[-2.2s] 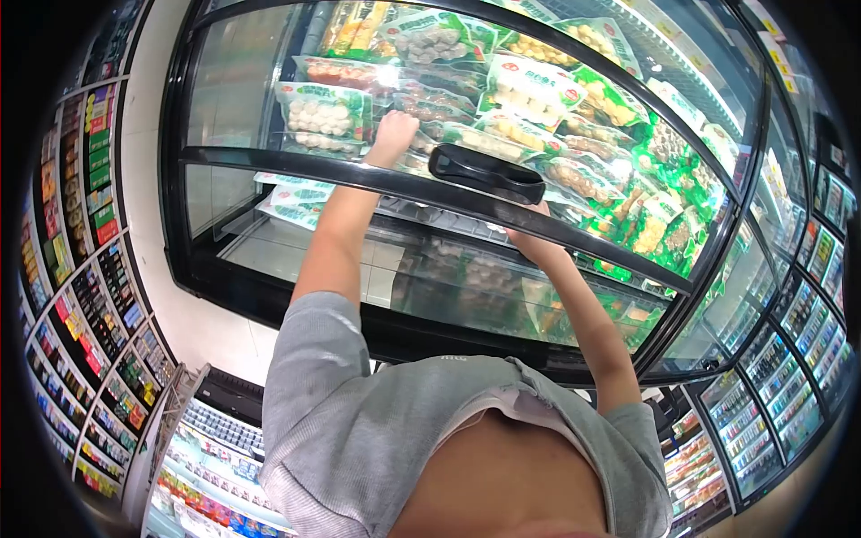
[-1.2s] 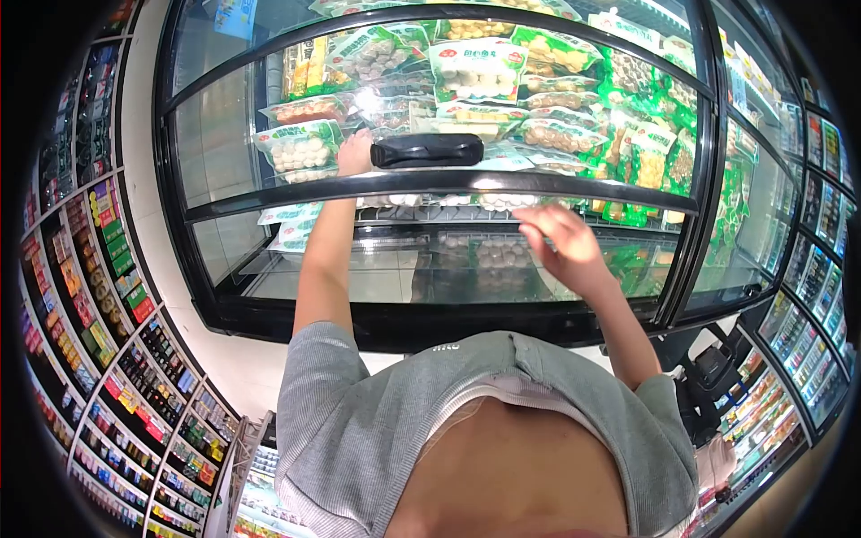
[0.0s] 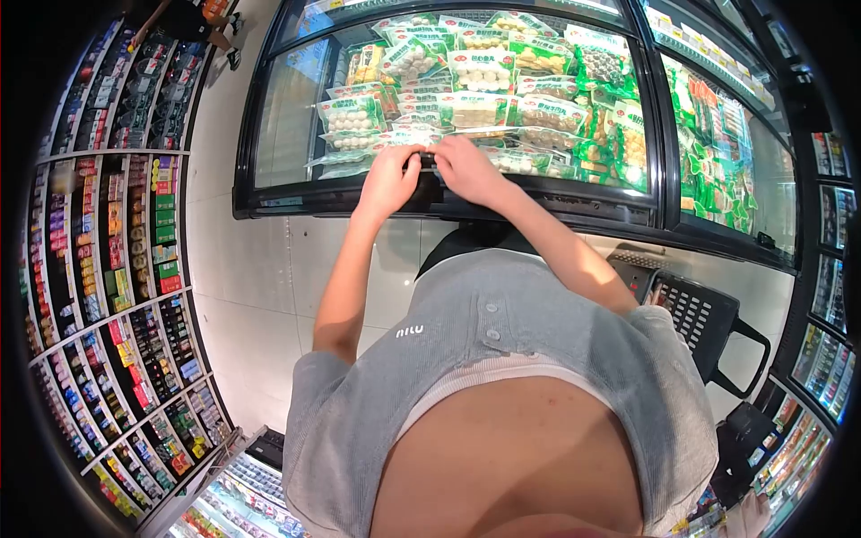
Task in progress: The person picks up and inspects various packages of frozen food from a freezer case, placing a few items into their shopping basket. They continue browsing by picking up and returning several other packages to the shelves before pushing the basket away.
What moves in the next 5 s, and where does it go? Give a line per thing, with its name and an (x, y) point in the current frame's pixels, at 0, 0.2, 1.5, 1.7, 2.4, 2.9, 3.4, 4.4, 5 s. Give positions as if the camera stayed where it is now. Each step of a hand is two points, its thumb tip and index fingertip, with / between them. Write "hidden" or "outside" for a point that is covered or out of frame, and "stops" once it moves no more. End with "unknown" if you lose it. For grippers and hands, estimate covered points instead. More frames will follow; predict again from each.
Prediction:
dark gray wheeled shopping basket: (679, 320) (679, 320) (679, 320) (679, 320) (679, 320) (680, 339) (685, 341) (693, 344) (688, 333)
sliding glass freezer lid with black handle: (451, 108) (447, 113) (482, 99) stops
left hand: (417, 159)/(421, 151) (416, 173)/(420, 163) (529, 366)/(518, 355) (528, 381)/(522, 371) (524, 472)/(522, 470) (593, 445)/(591, 439) (590, 474)/(588, 473) (750, 376)/(745, 374) (738, 377)/(735, 372)
right hand: (440, 159)/(432, 154) (437, 184)/(430, 167) (647, 356)/(648, 351) (636, 368)/(635, 373) (693, 387)/(692, 384) (756, 384)/(762, 378) (754, 377)/(763, 370) (755, 356)/(754, 354) (749, 363)/(749, 357)

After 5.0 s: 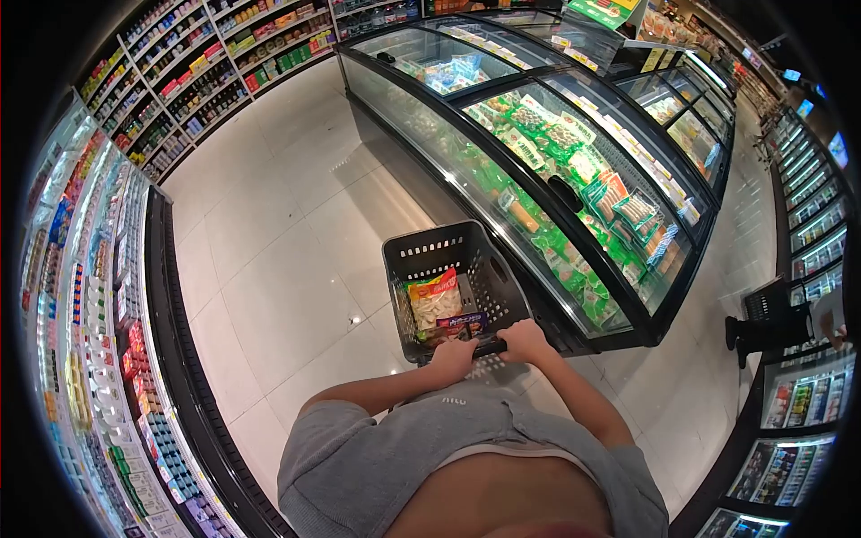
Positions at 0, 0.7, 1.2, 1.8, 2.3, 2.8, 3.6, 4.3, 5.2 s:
dark gray wheeled shopping basket: (451, 293) (452, 281) (459, 270) (464, 258) (460, 248) (443, 236) (371, 177) (334, 111) (316, 81)
left hand: (475, 361)/(473, 347) (501, 339)/(497, 327) (522, 310)/(519, 297) (527, 303)/(518, 304) (508, 287)/(497, 286) (495, 262)/(483, 258) (407, 157)/(397, 161) (333, 105)/(322, 112) (295, 76)/(289, 77)
right hand: (503, 354)/(508, 345) (517, 321)/(528, 317) (538, 292)/(540, 285) (534, 296)/(536, 284) (518, 277)/(518, 265) (501, 253)/(502, 242) (414, 162)/(416, 153) (337, 108)/(343, 102) (300, 76)/(303, 75)

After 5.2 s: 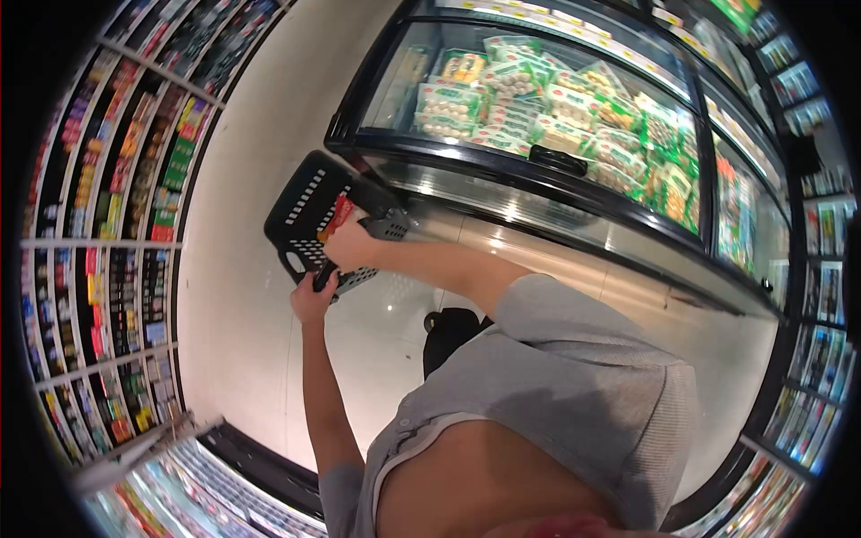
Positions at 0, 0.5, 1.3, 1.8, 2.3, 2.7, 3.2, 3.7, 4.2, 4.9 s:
dark gray wheeled shopping basket: (334, 222) (331, 184) (360, 115) (372, 95) (382, 56) (398, 35) (422, 9) outside outside outside
left hand: (333, 273)/(318, 281) (264, 239)/(250, 231) (279, 125)/(273, 119) (295, 86)/(292, 81) (320, 28)/(315, 26) (344, 5)/(337, 2) outside outside outside outside
right hand: (345, 266)/(345, 256) (274, 233)/(277, 230) (291, 126)/(301, 121) (316, 90)/(323, 82) (339, 36)/(345, 31) (355, 7)/(361, 4) outside outside outside outside

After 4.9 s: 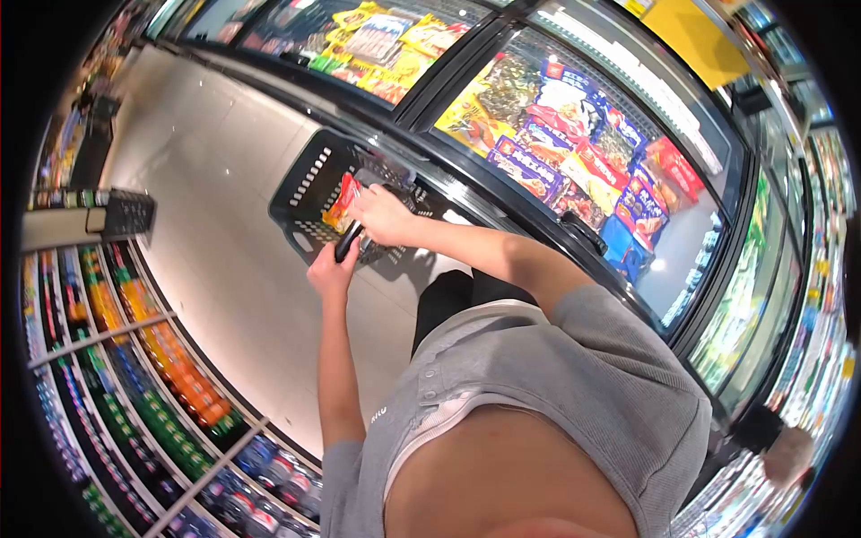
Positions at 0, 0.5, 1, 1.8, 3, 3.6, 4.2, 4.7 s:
sliding glass freezer lid with black handle: (585, 175) (587, 170) (600, 179) (610, 151) (591, 157) stops
left hand: (355, 242)/(339, 254) (441, 241)/(435, 218) (571, 257)/(594, 233) (605, 200)/(621, 175) (356, 381)/(356, 378) (273, 380)/(277, 379) (225, 337)/(228, 339) (233, 225)/(236, 226)
right hand: (370, 228)/(360, 215) (592, 235)/(611, 214) (592, 252)/(612, 228) (631, 196)/(664, 179) (472, 286)/(484, 284) (299, 288)/(308, 282) (342, 312)/(347, 317) (301, 296)/(304, 304)

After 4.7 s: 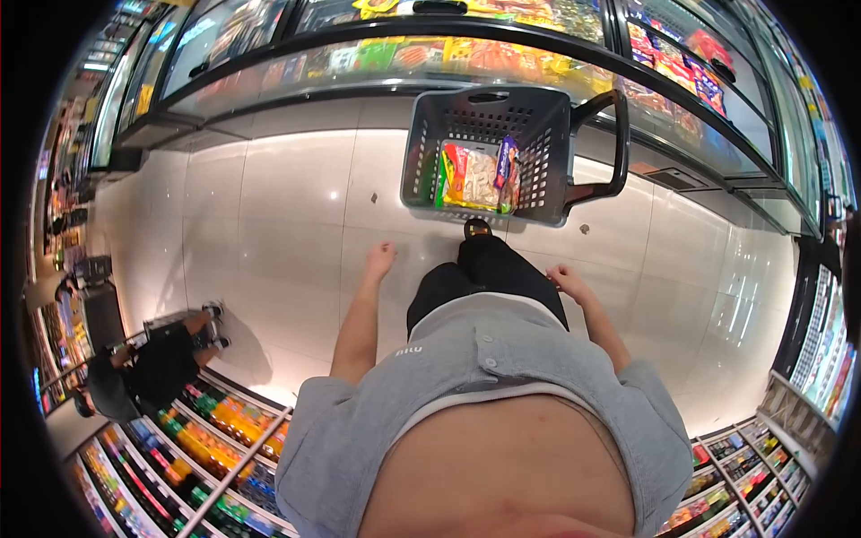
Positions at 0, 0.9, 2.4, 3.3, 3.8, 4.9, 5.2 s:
purple sausage package: (507, 172) (507, 172) hidden (696, 315) (742, 276) (798, 139) (761, 119)
left hand: (392, 244)/(392, 245) (479, 193)/(476, 198) (400, 134)/(389, 148) (761, 281)/(754, 279) (773, 233)/(772, 234) (765, 137)/(761, 139) (743, 102)/(740, 104)
right hand: (548, 269)/(549, 278) (503, 177)/(499, 183) (528, 185)/(523, 188) (674, 289)/(667, 267) (731, 314)/(729, 310) (819, 151)/(816, 150) (788, 138)/(785, 138)

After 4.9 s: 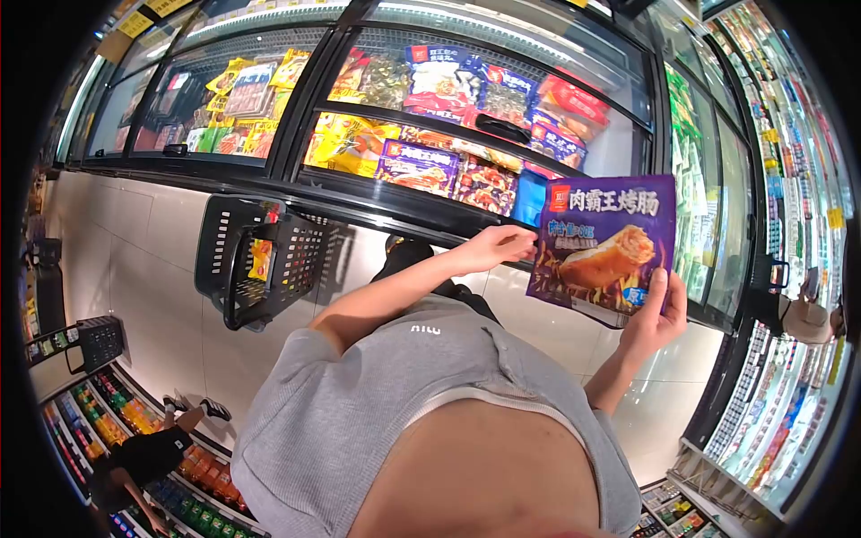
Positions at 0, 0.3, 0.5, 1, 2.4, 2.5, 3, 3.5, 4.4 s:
purple sausage package: (604, 246) (535, 215) (485, 207) (423, 148) (432, 121) stops
sliding glass freezer lid with black handle: (491, 101) (491, 101) (491, 101) (491, 101) (491, 101) (491, 101) (482, 86) (478, 131) (463, 141)
left hand: (529, 243)/(534, 242) (481, 188)/(481, 190) (439, 176)/(418, 179) (386, 139)/(384, 142) (424, 122)/(416, 117) (422, 124)/(418, 116) (504, 132)/(510, 116) (499, 166)/(499, 160) (287, 336)/(287, 328)
right hand: (662, 273)/(658, 267) (603, 236)/(595, 237) (543, 221)/(536, 225) (453, 176)/(457, 173) (449, 161)/(453, 149) (444, 163)/(451, 154) (516, 130)/(516, 126) (518, 152)/(513, 150) (515, 183)/(521, 182)

